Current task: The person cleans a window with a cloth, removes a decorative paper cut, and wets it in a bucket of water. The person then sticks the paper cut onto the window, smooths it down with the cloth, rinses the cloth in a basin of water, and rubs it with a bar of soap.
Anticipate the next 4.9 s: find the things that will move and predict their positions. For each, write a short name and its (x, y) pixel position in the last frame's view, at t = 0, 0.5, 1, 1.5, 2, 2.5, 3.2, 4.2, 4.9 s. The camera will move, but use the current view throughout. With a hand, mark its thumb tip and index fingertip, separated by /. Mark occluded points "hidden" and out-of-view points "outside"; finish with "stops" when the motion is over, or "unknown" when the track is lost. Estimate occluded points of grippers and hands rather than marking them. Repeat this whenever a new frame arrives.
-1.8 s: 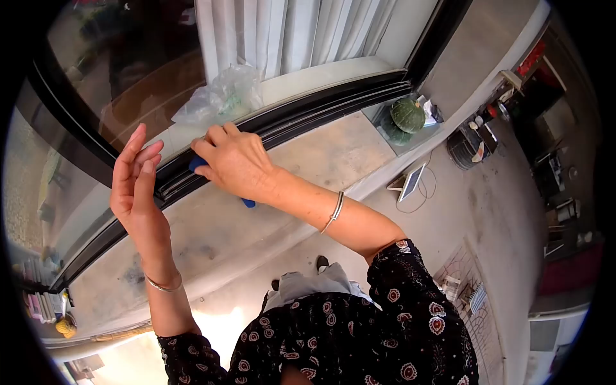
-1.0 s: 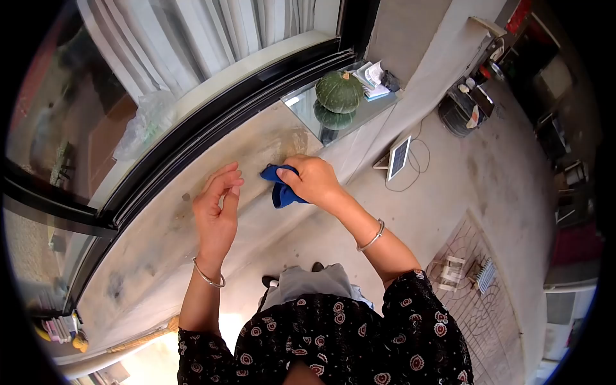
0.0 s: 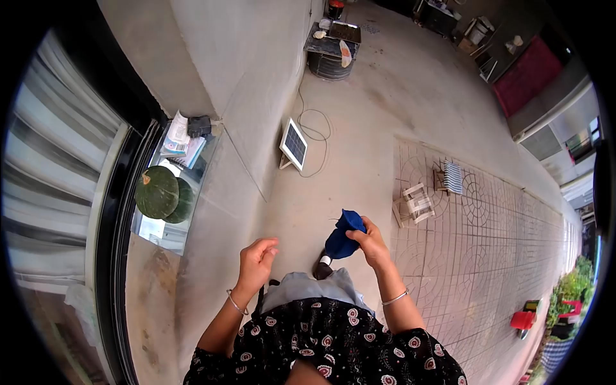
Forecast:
blue cloth: (345, 235) (409, 174) (421, 124) (426, 92) (424, 51) (421, 34) (407, 9) outside outside
left hand: (272, 249)/(277, 243) (345, 192)/(350, 188) (361, 115)/(365, 114) (388, 69)/(390, 70) (389, 48)/(390, 49) (394, 24)/(395, 25) (386, 9)/(386, 11) outside outside
right hand: (347, 232)/(347, 223) (413, 169)/(409, 170) (425, 119)/(428, 127) (433, 87)/(435, 94) (429, 48)/(430, 54) (426, 30)/(426, 35) (410, 6)/(410, 8) outside outside

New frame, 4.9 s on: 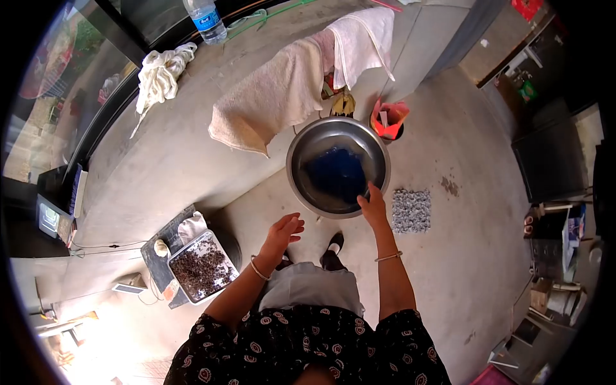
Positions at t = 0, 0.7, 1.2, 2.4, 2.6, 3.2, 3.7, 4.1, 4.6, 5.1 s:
blue cloth: (338, 173) (332, 165) (327, 167) (336, 179) (333, 179) (335, 175) (328, 159) (334, 164) (332, 157) (323, 157)
left hand: (294, 217)/(299, 215) (314, 170)/(313, 183) (324, 167)/(330, 165) (323, 173)/(324, 176) (320, 171)/(325, 177) (334, 164)/(340, 162) (336, 163)/(338, 159) (339, 175)/(338, 169) (314, 146)/(322, 144) (310, 134)/(314, 124)
right hand: (357, 196)/(370, 181) (339, 181)/(346, 171) (323, 163)/(329, 170) (351, 164)/(360, 157) (339, 182)/(345, 171) (340, 155)/(340, 158) (322, 153)/(327, 152) (328, 147)/(332, 150) (340, 147)/(343, 148) (338, 183)/(332, 179)

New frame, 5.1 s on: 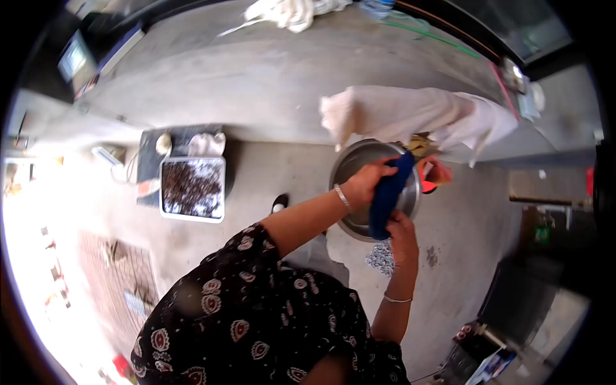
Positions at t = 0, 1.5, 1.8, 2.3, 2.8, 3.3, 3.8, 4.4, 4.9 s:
blue cloth: (389, 193) (370, 227) (389, 279) (417, 322) (451, 347) (485, 360) (516, 333) (535, 306) (551, 276)
left hand: (395, 169)/(400, 159) (374, 208)/(382, 227) (390, 259)/(387, 272) (411, 309)/(409, 314) (449, 336)/(446, 341) (483, 354)/(481, 354) (517, 326)/(514, 334) (535, 307)/(533, 310) (549, 282)/(550, 280)
right hand: (385, 224)/(381, 215) (367, 224)/(366, 221) (400, 292)/(402, 287) (430, 334)/(433, 330) (459, 354)/(461, 349) (489, 366)/(490, 364) (520, 333)/(521, 331) (539, 306)/(539, 307) (553, 278)/(554, 279)

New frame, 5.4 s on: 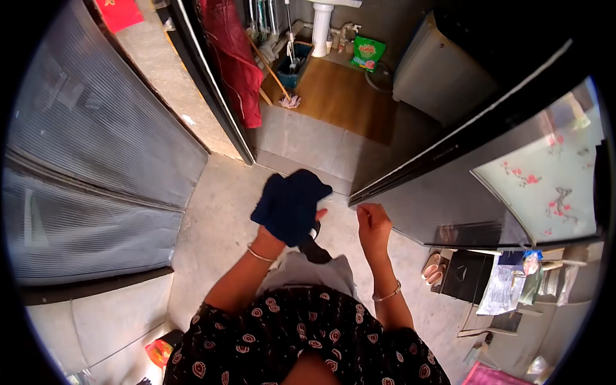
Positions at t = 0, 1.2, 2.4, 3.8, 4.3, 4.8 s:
blue cloth: (290, 205) (310, 31) outside outside outside outside
left hand: (322, 211)/(326, 190) (331, 35)/(330, 28) outside outside outside outside
right hand: (361, 209)/(362, 208) (359, 54)/(360, 54) outside outside outside outside

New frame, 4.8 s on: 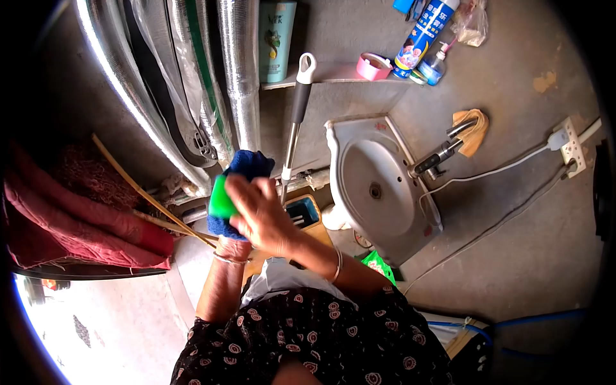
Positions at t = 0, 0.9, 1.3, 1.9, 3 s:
blue cloth: (243, 191) (236, 207) (237, 201) (240, 208) (229, 213)
green bar of soap: (224, 197) (245, 161) (261, 143) (282, 184) (267, 196)
left hand: (227, 191)/(241, 173) (263, 181)/(264, 158) (263, 190)/(258, 163) (264, 193)/(265, 172) (243, 199)/(241, 175)
right hand: (234, 218)/(230, 181) (250, 183)/(251, 144) (260, 156)/(265, 134) (273, 191)/(276, 176) (283, 196)/(261, 183)

